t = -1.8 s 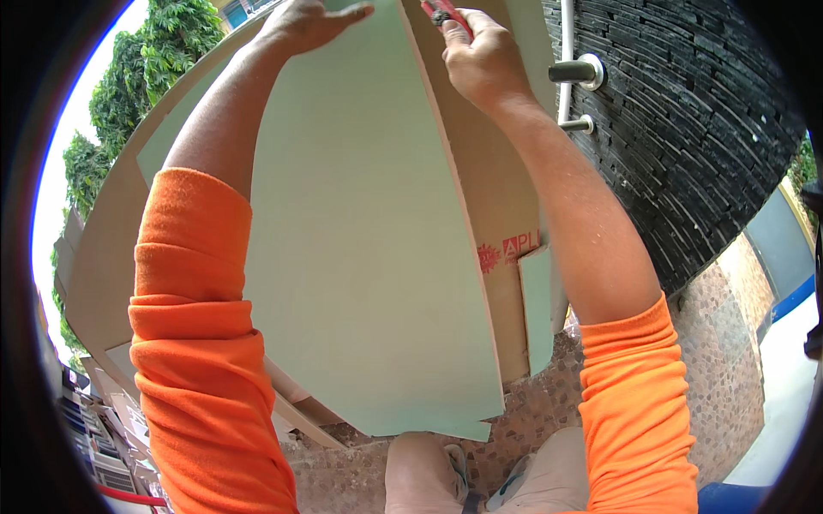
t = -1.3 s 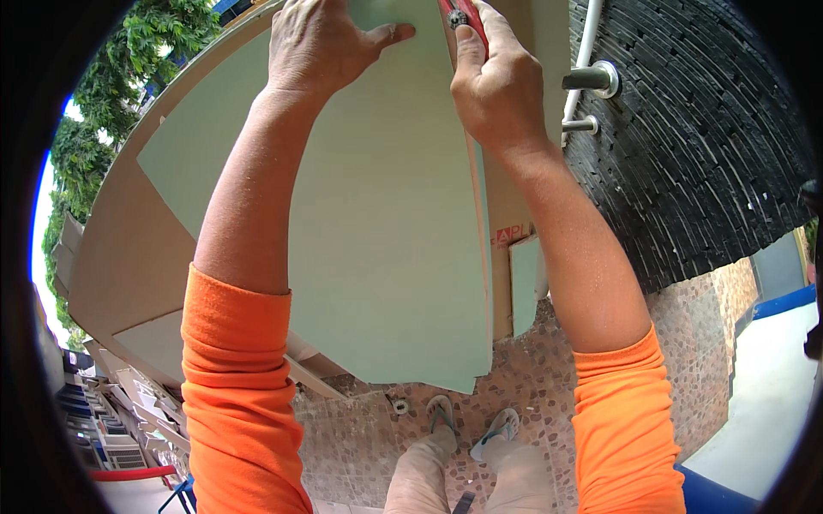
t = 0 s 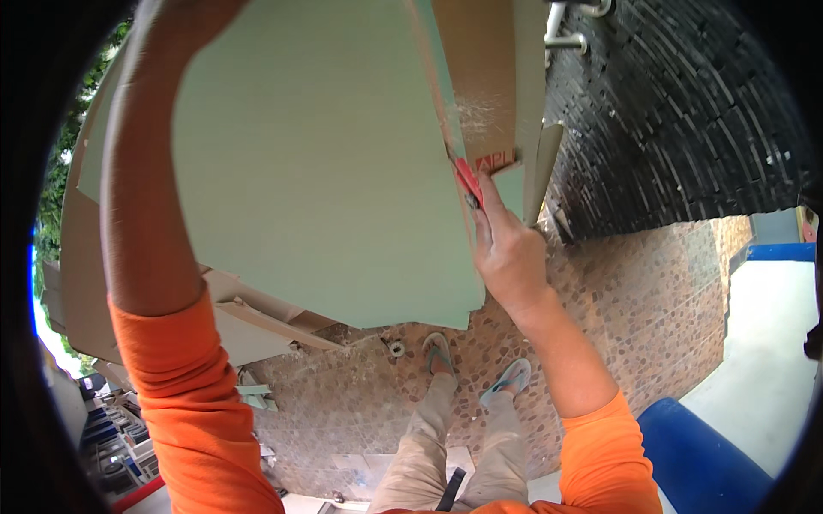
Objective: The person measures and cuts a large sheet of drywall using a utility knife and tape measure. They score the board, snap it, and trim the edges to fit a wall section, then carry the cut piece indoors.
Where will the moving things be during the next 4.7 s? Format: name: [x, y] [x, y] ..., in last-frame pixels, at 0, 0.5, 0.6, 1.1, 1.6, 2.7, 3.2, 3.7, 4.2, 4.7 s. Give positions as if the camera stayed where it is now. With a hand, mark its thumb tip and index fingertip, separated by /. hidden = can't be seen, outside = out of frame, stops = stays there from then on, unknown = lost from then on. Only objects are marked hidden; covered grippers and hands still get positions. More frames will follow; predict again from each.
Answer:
large green drywall panel: [321, 173] [345, 212] [348, 218] [360, 237] [354, 256] hidden [316, 245] [166, 304] [377, 175] [453, 197]
red utility knife: [468, 182] [486, 296] [482, 297] [492, 314] [478, 302] [509, 345] [543, 324] [718, 250] [788, 121] hidden
narrow green drywall strip: [444, 90] [301, 117] [203, 159] hidden hidden hidden hidden hidden hidden hidden
right hand: [473, 208]/[483, 164] [499, 315]/[493, 290] [495, 320]/[489, 295] [502, 339]/[499, 316] [486, 322]/[486, 297] [506, 354]/[513, 343] [528, 321]/[524, 318] [699, 290]/[644, 162] unknown

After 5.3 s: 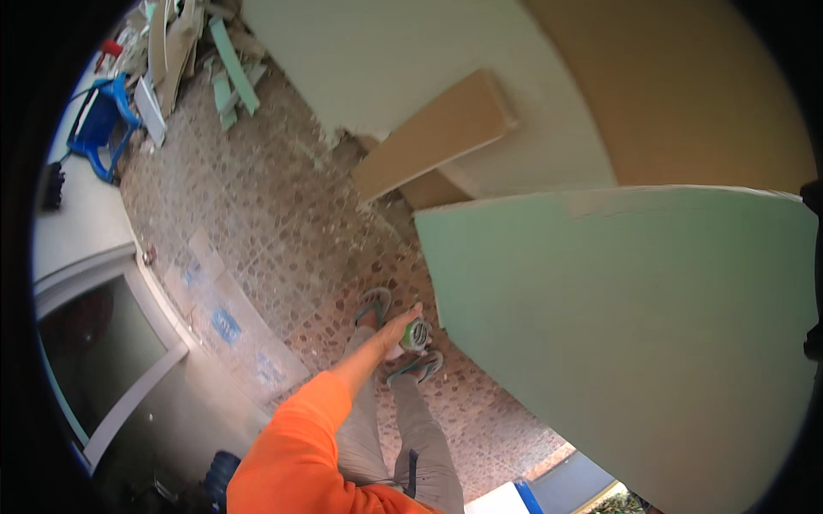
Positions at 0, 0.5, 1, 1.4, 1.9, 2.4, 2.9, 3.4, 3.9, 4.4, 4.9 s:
large green drywall panel: [624, 321] [654, 377] [655, 502] outside hidden hidden hidden hidden hidden hidden hidden
green and silver tape measure: [415, 335] [663, 299] hidden hidden hidden hidden hidden hidden hidden hidden hidden
right hand: [687, 496]/[701, 475] outside/[645, 513] outside outside outside unknown

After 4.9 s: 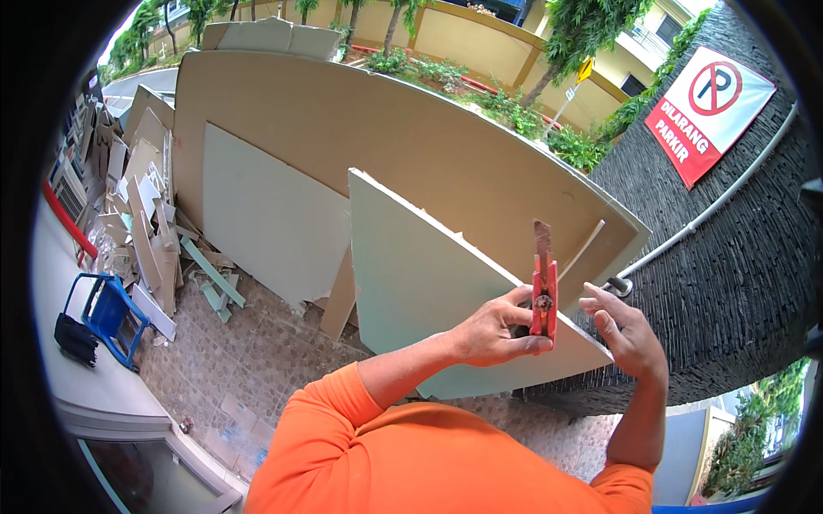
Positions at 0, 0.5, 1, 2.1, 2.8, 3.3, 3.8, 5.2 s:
large green drywall panel: [437, 289] [457, 272] [455, 298] [288, 501] hidden hidden hidden hidden
red utility knife: [544, 293] [383, 299] [316, 450] outside outside hidden hidden hidden
green and silver tape measure: [521, 328] [389, 334] [360, 462] outside outside hidden hidden hidden
left hand: [548, 352]/[551, 337] [413, 333]/[413, 330] [336, 446]/[343, 442] outside unknown
right hand: [599, 312]/[591, 287] [509, 231]/[532, 239] [514, 202]/[535, 207] [276, 497]/[278, 480] unknown

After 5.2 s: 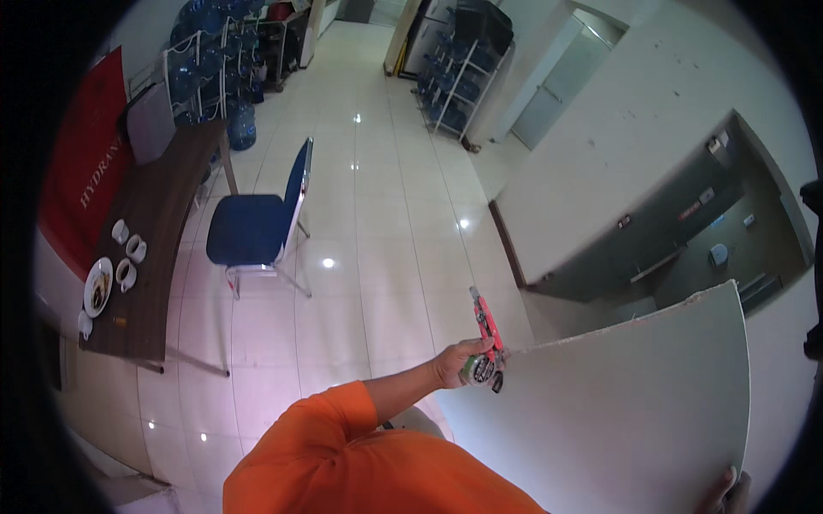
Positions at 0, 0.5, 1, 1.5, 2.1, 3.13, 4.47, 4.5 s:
large green drywall panel: [617, 411] [541, 163] [478, 77] [453, 54] [425, 31] [399, 17] [394, 5] [394, 5]
red utility knife: [486, 324] [442, 167] [403, 91] [397, 62] [380, 39] [369, 23] [380, 11] [381, 11]
green and silver tape measure: [478, 369] [442, 193] [409, 105] [401, 70] [385, 45] [371, 26] [378, 13] [379, 13]
left hand: [489, 337]/[506, 350] [445, 173]/[457, 182] [406, 91]/[418, 97] [400, 62]/[407, 66] [383, 39]/[389, 41] [371, 23]/[374, 24] [380, 11]/[382, 12] [381, 11]/[383, 12]
right hand: [731, 464]/[729, 479] [626, 148]/[645, 169] [529, 48]/[543, 58] [487, 35]/[497, 42] [450, 9]/[457, 12] [415, 0]/[420, 1] outside outside

